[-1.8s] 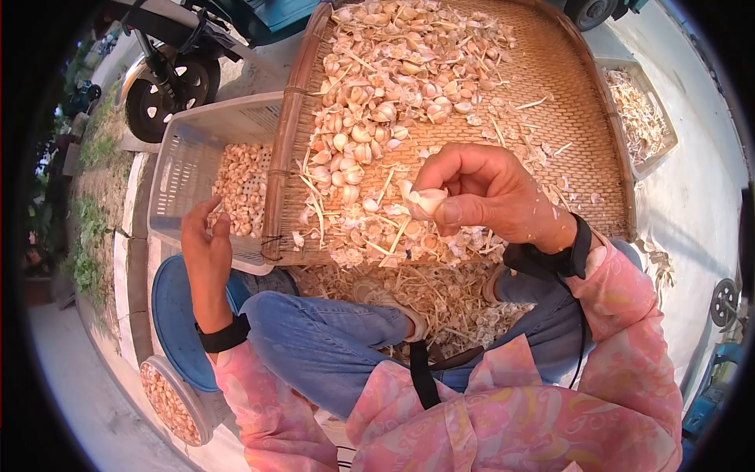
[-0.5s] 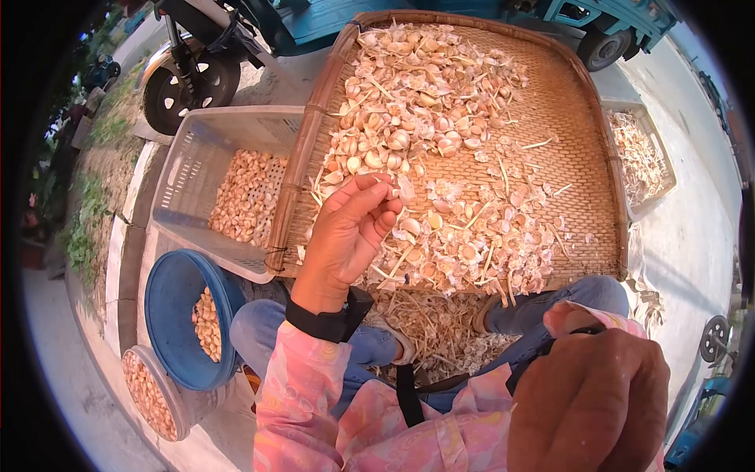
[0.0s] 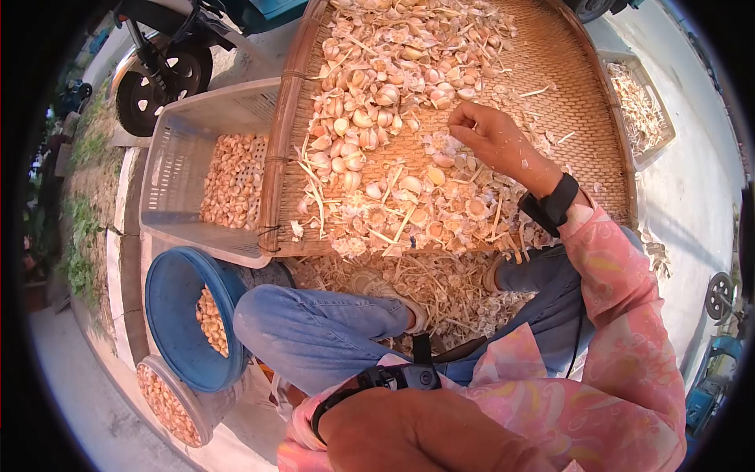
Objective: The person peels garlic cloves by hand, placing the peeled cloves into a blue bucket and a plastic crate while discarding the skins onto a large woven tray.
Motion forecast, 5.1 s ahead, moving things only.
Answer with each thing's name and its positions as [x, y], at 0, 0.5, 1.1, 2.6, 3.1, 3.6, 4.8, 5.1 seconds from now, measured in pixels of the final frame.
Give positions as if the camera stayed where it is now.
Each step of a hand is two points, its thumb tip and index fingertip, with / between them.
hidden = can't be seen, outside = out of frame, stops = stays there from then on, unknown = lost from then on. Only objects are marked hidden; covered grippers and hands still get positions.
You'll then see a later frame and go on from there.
tan garlic clove: hidden hidden hidden [479, 138] hidden hidden [415, 223] [213, 321]
left hand: outside outside [211, 184]/[200, 159] unknown
right hand: [452, 131]/[454, 130] [450, 164]/[446, 148] [462, 127]/[460, 125] [468, 123]/[465, 124] [437, 184]/[428, 169] [452, 158]/[458, 153] [429, 210]/[415, 193] [427, 174]/[421, 164]

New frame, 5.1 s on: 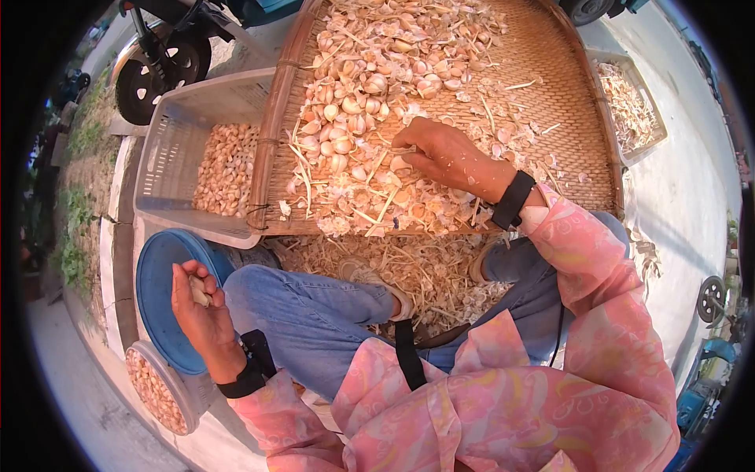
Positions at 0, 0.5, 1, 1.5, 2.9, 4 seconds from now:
white garlic clove: hidden [368, 195] [362, 236] hidden hidden hidden
left hand: [183, 268]/[197, 266] [354, 198]/[377, 196] [302, 199]/[381, 162] outside [296, 175]/[294, 156] [495, 196]/[484, 171]
right hand: [409, 156]/[403, 146] [372, 203]/[369, 187] [481, 60]/[484, 54] [456, 16]/[469, 12] [456, 246]/[436, 211] [490, 123]/[484, 110]

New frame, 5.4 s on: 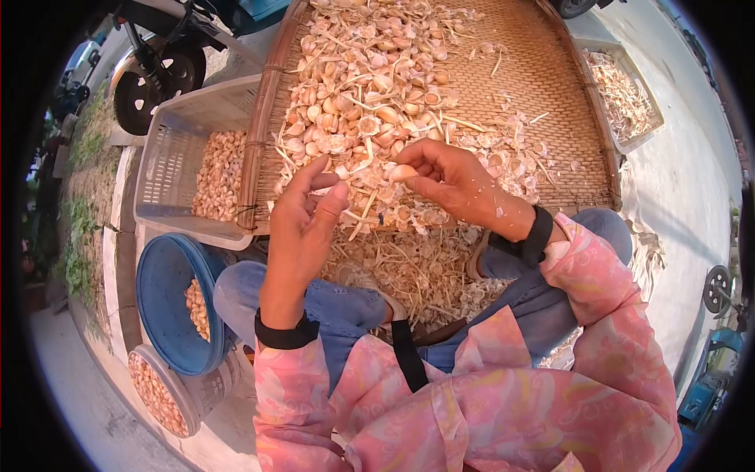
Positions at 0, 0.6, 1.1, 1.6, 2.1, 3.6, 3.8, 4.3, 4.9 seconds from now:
pinkish garlic clove: [402, 172] hidden hidden [333, 243] hidden hidden hidden hidden hidden
cream garlic clove: hidden hidden hidden hidden [467, 125] [431, 122] [435, 134] [453, 150] [340, 146]
yellowish garlic clove: hidden hidden hidden hidden hidden hidden hidden [396, 136] [380, 205]
left hand: [328, 184]/[315, 161] [560, 468]/[575, 430] outside [290, 234]/[307, 199] [435, 136]/[436, 129] [421, 122]/[416, 116] [433, 124]/[433, 127] [384, 126]/[396, 125] [357, 198]/[386, 185]
right hand: [405, 182]/[398, 164] [447, 170]/[458, 167] [431, 153]/[440, 148] [453, 134]/[453, 123] [472, 130]/[469, 119] [438, 123]/[432, 115] [440, 133]/[433, 124] [475, 155]/[457, 140] unknown

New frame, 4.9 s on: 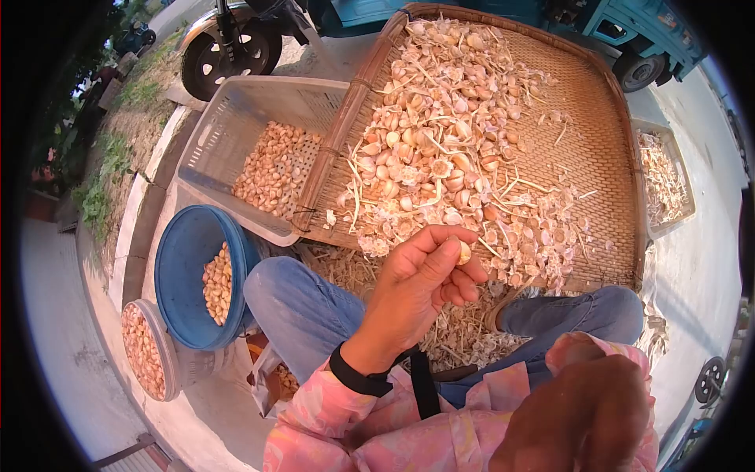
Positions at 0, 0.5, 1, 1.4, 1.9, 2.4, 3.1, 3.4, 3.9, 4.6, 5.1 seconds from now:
cream garlic clove: [454, 195] [372, 172] [420, 309] [338, 236] [285, 184] hidden hidden hidden hidden hidden hidden
yellowish garlic clove: [461, 251] [337, 270] [345, 270] [391, 274] [386, 270] hidden hidden hidden hidden hidden hidden
orange-pink garlic clove: hidden hidden hidden [489, 213] [489, 213] [489, 213] [489, 213] [478, 192] [482, 225] [481, 231] hidden
left hand: [445, 241]/[468, 235] [318, 258]/[344, 251] [327, 258]/[351, 252] [377, 263]/[396, 260] [364, 252]/[388, 248] outside [389, 418]/[430, 387] [345, 167]/[334, 150] [496, 234]/[494, 214] [484, 234]/[483, 219] [469, 250]/[477, 250]

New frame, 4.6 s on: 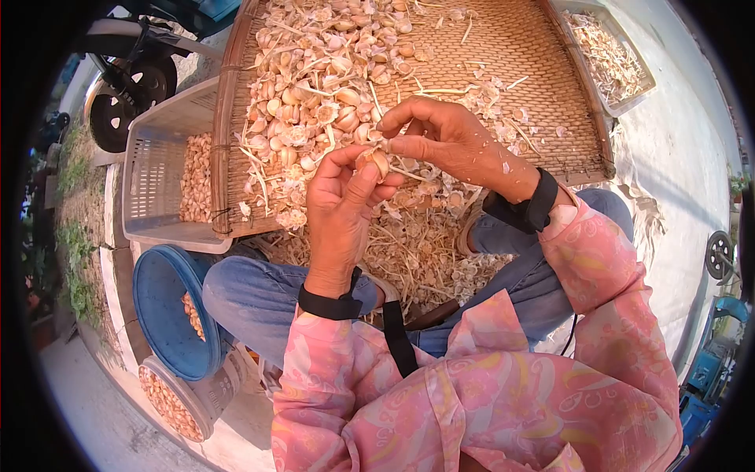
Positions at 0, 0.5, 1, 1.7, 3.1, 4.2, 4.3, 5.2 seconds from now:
tan garlic clove: hidden hidden hidden [379, 156] [364, 229] hidden hidden hidden
left hand: [369, 166]/[368, 149] [363, 190]/[380, 185] [222, 175]/[224, 163] [382, 158]/[379, 158] [359, 245]/[364, 218] [178, 203]/[169, 189] [246, 183]/[240, 163] [188, 177]/[186, 171]
right hand: [392, 149]/[389, 122] [387, 213]/[374, 201] [402, 146]/[394, 133] [386, 173]/[380, 152] [392, 137]/[388, 134] [402, 132]/[398, 119] [400, 132]/[396, 119] [392, 117]/[390, 108]

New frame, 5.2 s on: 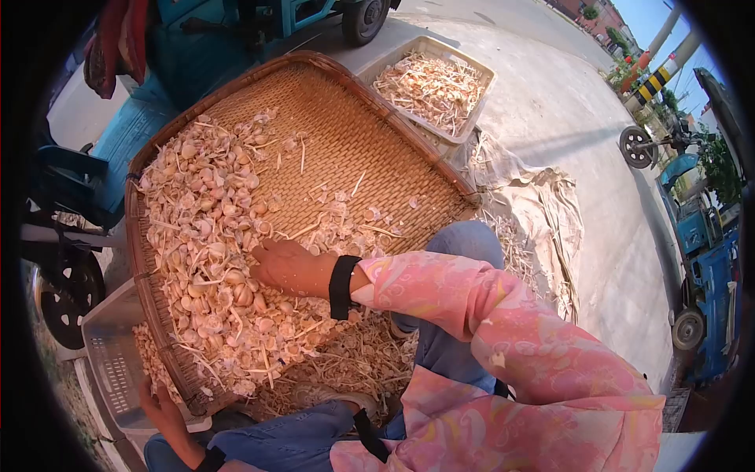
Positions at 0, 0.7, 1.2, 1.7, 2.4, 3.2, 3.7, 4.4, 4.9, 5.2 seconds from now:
ivory garlic clove: hidden hidden [261, 318] [272, 340] [198, 381] hidden hidden hidden hidden hidden
large tan garlic clove: hidden hidden hidden hidden hidden hidden [236, 345] [214, 415] [203, 425] [219, 399]
left hand: [154, 379]/[150, 373] [260, 305]/[259, 297] [256, 321]/[258, 308] [264, 341]/[268, 332] [197, 387]/[189, 372] [262, 306]/[257, 300] [226, 354]/[224, 338] [209, 420]/[205, 408] [199, 432]/[195, 419] [214, 403]/[212, 397]
right hand: [271, 280]/[265, 274] [285, 283]/[276, 269] [269, 328]/[258, 313] [288, 337]/[284, 329] [289, 295]/[291, 283] outside outside unknown

